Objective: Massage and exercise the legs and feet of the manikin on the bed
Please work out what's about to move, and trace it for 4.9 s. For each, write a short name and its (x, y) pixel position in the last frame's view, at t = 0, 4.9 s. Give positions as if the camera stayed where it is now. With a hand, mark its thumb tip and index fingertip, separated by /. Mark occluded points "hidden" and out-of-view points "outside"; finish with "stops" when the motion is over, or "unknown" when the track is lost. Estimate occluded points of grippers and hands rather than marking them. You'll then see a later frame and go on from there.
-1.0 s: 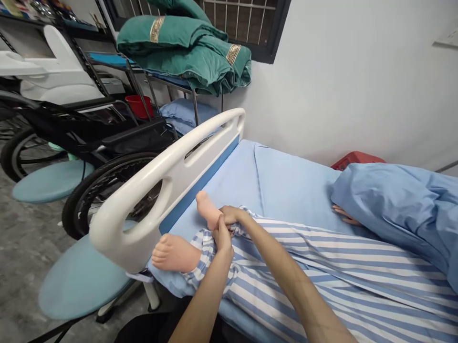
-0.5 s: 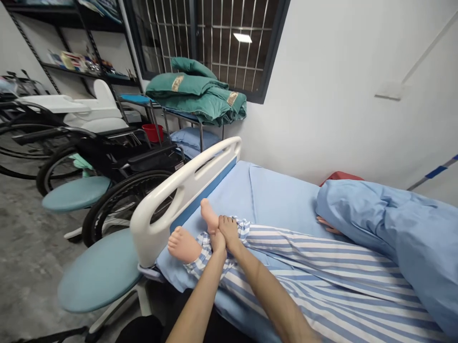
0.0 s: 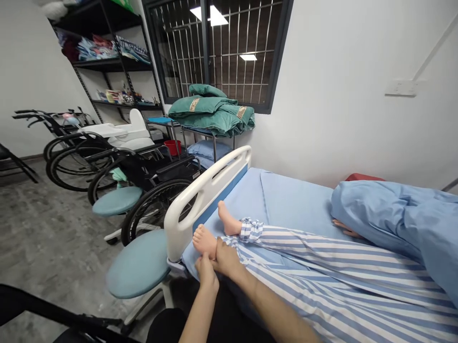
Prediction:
manikin's left foot: (205, 242) (216, 239)
right hand: (209, 260)/(216, 241) (224, 231)/(229, 221)

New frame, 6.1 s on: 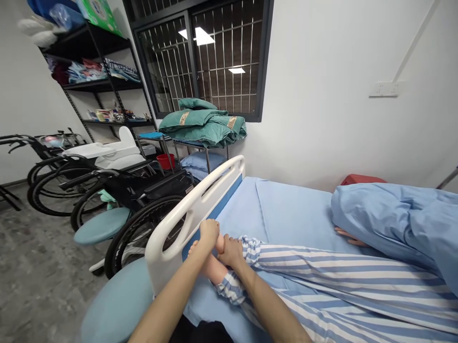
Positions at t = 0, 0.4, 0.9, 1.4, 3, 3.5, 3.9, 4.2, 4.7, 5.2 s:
left hand: (218, 228)/(216, 231) (220, 225)/(217, 228) (218, 226)/(219, 225) (217, 229)/(216, 230) (200, 247)/(197, 241) (206, 251)/(204, 249) unknown
right hand: (219, 257)/(223, 243) (219, 256)/(223, 241) (218, 256)/(223, 242) (220, 256)/(223, 243) (219, 256)/(219, 249) (213, 286)/(214, 268) (213, 284)/(218, 267) (213, 286)/(217, 269) stops

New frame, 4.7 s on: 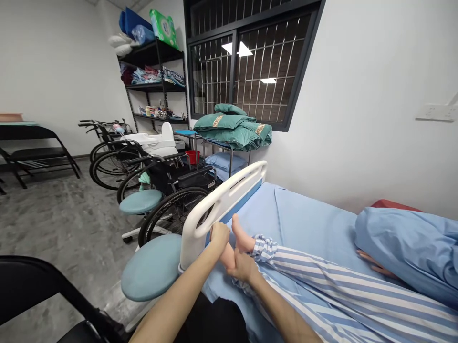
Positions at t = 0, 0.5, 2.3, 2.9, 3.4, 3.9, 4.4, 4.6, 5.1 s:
manikin's right foot: (241, 236) (241, 236) (241, 236) (241, 236) (240, 233) (238, 229) stops
right hand: (229, 271)/(233, 255) (231, 270)/(234, 257) (230, 270)/(234, 257) (229, 272)/(233, 255) (243, 243)/(244, 235) (239, 247)/(243, 238) stops

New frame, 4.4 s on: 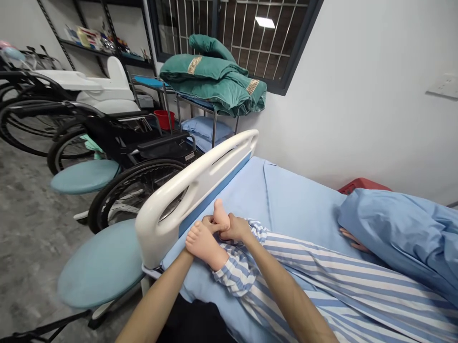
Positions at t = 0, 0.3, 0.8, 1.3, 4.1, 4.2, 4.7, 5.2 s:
manikin's right foot: (221, 215) (221, 215) (221, 215) (221, 215) (226, 223) stops
right hand: (222, 236)/(228, 224) (221, 236)/(227, 224) (220, 235)/(228, 224) (221, 235)/(228, 225) (212, 269)/(216, 248) stops

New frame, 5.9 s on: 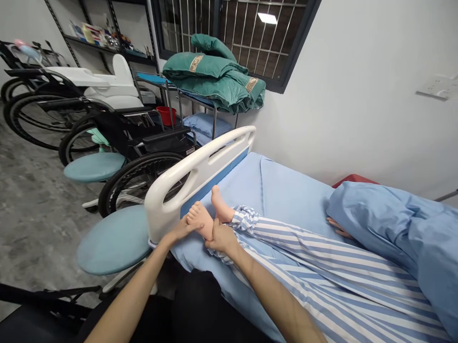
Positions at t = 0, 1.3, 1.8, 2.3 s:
left hand: (200, 222)/(195, 222) (186, 286)/(180, 294) unknown
right hand: (207, 243)/(213, 227) (214, 254)/(221, 231) (222, 260)/(226, 240) (210, 235)/(219, 215)

